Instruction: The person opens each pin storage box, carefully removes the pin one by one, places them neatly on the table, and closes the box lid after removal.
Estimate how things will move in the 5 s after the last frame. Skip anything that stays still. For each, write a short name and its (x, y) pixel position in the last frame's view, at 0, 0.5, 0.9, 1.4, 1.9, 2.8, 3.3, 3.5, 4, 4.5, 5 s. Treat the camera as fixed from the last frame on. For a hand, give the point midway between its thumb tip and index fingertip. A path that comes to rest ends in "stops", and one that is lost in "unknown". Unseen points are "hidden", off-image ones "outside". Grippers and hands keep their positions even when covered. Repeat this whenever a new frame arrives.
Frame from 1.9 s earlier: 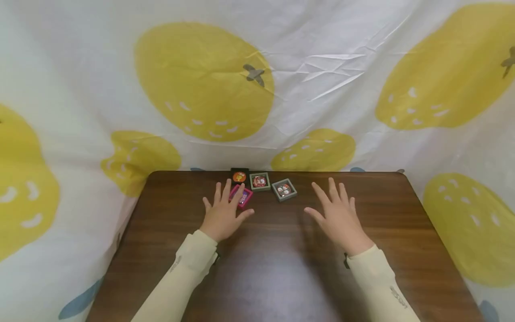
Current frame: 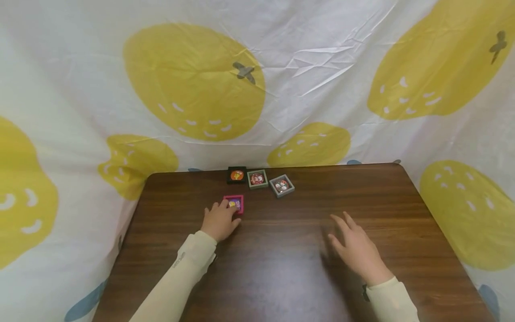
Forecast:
pink pin storage box: (233, 204) (230, 215) (229, 216) (237, 213) (257, 226) (274, 224) (268, 218) (270, 228) (265, 241) (262, 244) (258, 241)
purple and yellow pin: (233, 204) (230, 215) (228, 217) (234, 214) (255, 227) (271, 226) (268, 229) (267, 230) (262, 241) (258, 245) (255, 242)
left hand: (237, 211) (230, 211) (228, 212) (241, 207) (261, 220) (276, 217) (268, 212) (274, 221) (270, 238) (269, 239) (265, 237)
right hand: (321, 220) (320, 226) (318, 228) (314, 229) (295, 224) (268, 212) (263, 221) (267, 217) (263, 228) (261, 231) (258, 230)

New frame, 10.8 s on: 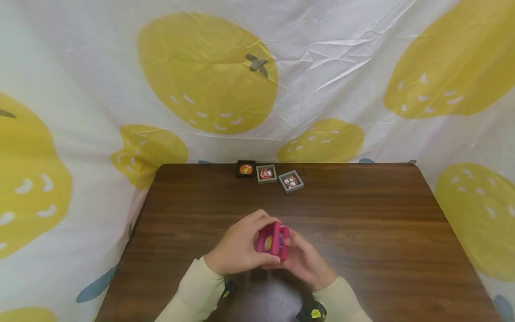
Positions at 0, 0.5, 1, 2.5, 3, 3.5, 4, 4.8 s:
pink pin storage box: (274, 241) (276, 240) (277, 238) (266, 239) (264, 238) (268, 242) (257, 244) (253, 241)
purple and yellow pin: (270, 242) (278, 240) (277, 238) (271, 239) (272, 241) (294, 233) (329, 231) (342, 246)
left hand: (277, 237) (275, 232) (266, 226) (262, 229) (263, 230) (258, 230) (247, 233) (244, 231)
right hand: (271, 228) (274, 228) (278, 223) (267, 236) (262, 237) (281, 228) (315, 226) (328, 241)

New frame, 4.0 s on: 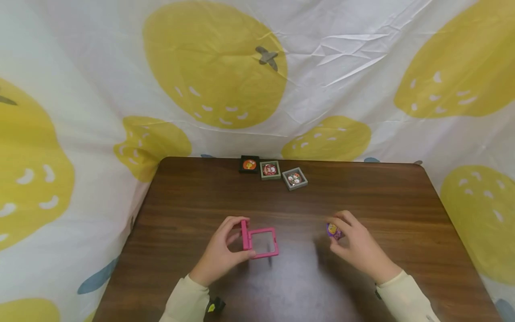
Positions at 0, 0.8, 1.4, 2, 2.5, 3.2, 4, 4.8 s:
pink pin storage box: (261, 241) (257, 239) (256, 242) (254, 244) (245, 239) (242, 243) (242, 240) (238, 238)
purple and yellow pin: (334, 231) (345, 246) stops
left hand: (250, 231) (248, 228) (247, 231) (245, 232) (241, 228) (243, 234) (248, 233) (254, 204)
right hand: (320, 225) (331, 240) (328, 242) stops

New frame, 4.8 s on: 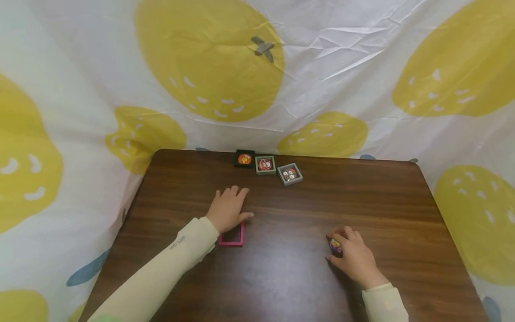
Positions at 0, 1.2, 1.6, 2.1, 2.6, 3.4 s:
black pin storage box: (244, 158) (244, 158) (244, 160) (239, 180) (239, 184) (252, 182)
orange round pin: (244, 159) (244, 159) (244, 160) (240, 180) (238, 184) (250, 183)
left hand: (248, 199) (246, 175) (247, 173) (240, 177) (241, 179) (256, 181)
right hand: (318, 240) (319, 238) (319, 238) (319, 238) (319, 238) (321, 228)

